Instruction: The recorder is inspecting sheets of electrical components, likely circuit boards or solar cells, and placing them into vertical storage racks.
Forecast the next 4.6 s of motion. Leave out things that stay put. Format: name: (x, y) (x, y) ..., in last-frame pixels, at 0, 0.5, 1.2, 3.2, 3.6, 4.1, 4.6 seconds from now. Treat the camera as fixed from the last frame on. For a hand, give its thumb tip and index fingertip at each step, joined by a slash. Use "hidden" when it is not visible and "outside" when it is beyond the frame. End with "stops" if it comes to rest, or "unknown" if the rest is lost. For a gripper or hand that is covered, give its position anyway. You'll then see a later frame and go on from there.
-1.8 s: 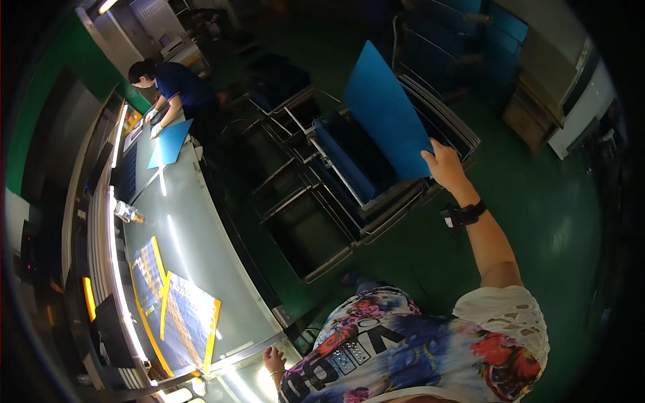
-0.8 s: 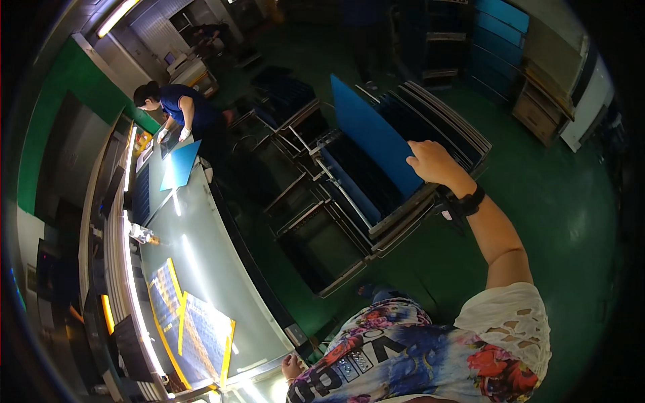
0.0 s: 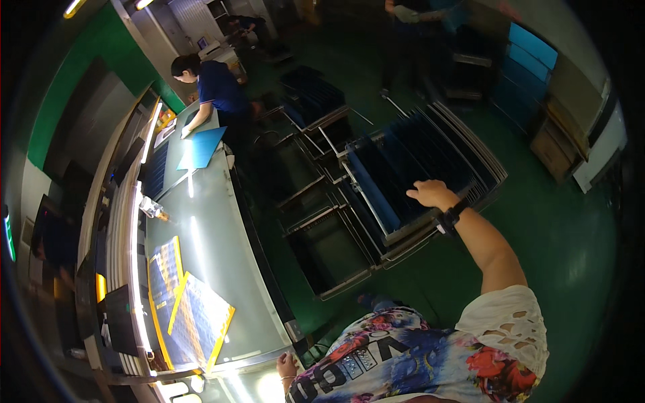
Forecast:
left hand: (288, 353)/(286, 353) (303, 391)/(289, 401) (344, 399)/outside (486, 356)/(485, 348) (466, 351)/(460, 340) (460, 351)/(450, 354) (459, 337)/(451, 344)
right hand: (410, 191)/(419, 187) (254, 315)/(251, 314) (138, 311)/(143, 315) outside/(369, 402) outside outside outside

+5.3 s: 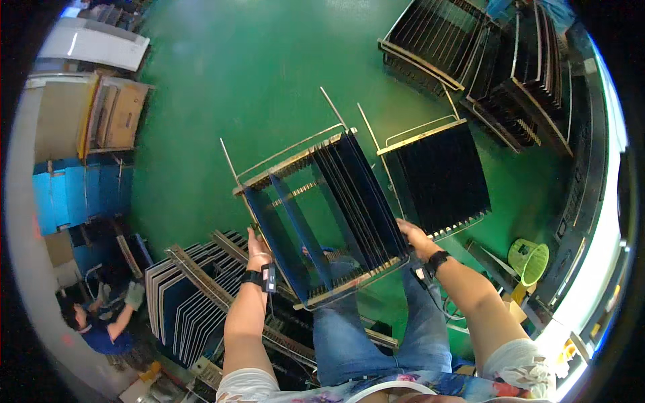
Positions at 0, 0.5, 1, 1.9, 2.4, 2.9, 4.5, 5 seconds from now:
partly filled metal board rack: (324, 217) (326, 199) (332, 192) (332, 192) (332, 192) (332, 192) (353, 185) (395, 162)
full metal rack of blue boards: (436, 179) (436, 179) (436, 179) (431, 185) (464, 217) (399, 241) (304, 219) (349, 204)
left hand: (247, 225)/(273, 225) (267, 219)/(285, 217) (348, 207)/(356, 205) (383, 192)/(392, 191) (403, 217)/(407, 219) (318, 260)/(328, 254) (239, 272)/(254, 273) (281, 252)/(297, 248)
right hand: (397, 225)/(393, 221) (387, 209)/(390, 207) (504, 185)/(499, 185) (478, 176)/(472, 178) (514, 223)/(507, 230) (483, 252)/(467, 233) (367, 191)/(366, 195) (403, 188)/(404, 191)

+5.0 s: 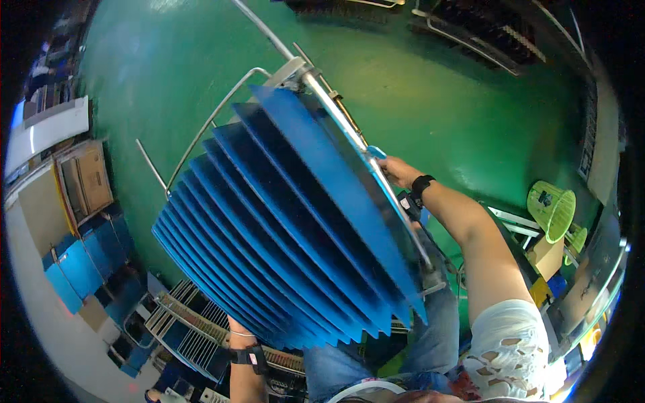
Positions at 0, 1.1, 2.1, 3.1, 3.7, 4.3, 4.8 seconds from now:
partly filled metal board rack: (341, 136) (422, 133) hidden hidden hidden hidden hidden
full metal rack of blue boards: (287, 217) (365, 174) (502, 245) stops
blue board: hidden hidden hidden hidden (581, 173) hidden (529, 367)
left hand: (230, 292)/(250, 280) (301, 250)/(319, 238) (479, 267)/(470, 259) (473, 91)/(450, 111) (550, 126)/(534, 172) unknown
right hand: (372, 159)/(373, 163) (490, 194)/(484, 197) outside/(447, 401) outside outside outside/(442, 399) outside

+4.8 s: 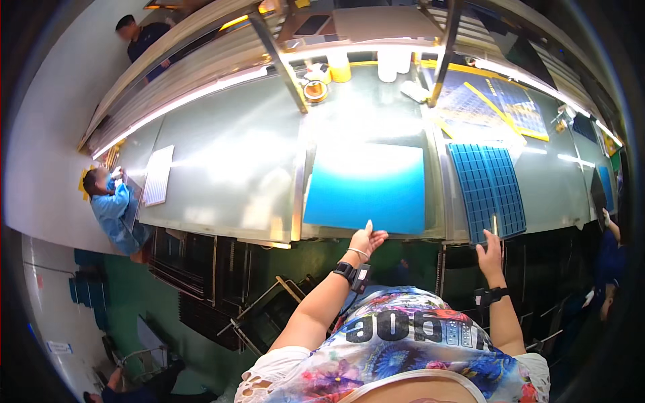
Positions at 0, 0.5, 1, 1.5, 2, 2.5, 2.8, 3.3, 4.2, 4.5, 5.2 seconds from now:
blue board: (366, 188) (371, 195) (366, 193) (301, 136) (376, 196) (379, 196) stops
blue board: (488, 191) (488, 191) (488, 191) (488, 191) (488, 191) (483, 197) (493, 193) (478, 189) (476, 196) (481, 192) (481, 192)
transparent film with black circuit pattern: (488, 191) (488, 191) (488, 191) (488, 191) (488, 191) (483, 197) (493, 193) (476, 190) (518, 138) (460, 146) (377, 203)
left hand: (367, 220)/(378, 229) (371, 231)/(381, 240) (354, 226)/(364, 227) (286, 195)/(286, 199) (361, 247)/(370, 230) (364, 233)/(365, 218) (412, 206)/(413, 196) (451, 184)/(477, 198) (459, 200)/(456, 208) (427, 189)/(432, 195) (329, 180)/(329, 182)
right hand: (480, 247)/(485, 231) (463, 258)/(475, 229) (469, 254)/(484, 230) (460, 254)/(474, 230) (466, 253)/(474, 233) (503, 246)/(498, 252) (512, 222)/(508, 219) (474, 252)/(479, 228) (558, 189)/(556, 191) (520, 226)/(521, 215) (433, 248)/(433, 248)

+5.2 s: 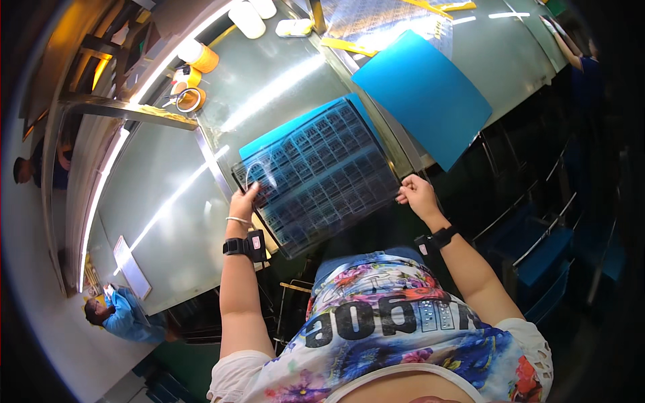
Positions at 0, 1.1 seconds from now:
left hand: (257, 184)/(259, 183) (258, 164)/(240, 149)

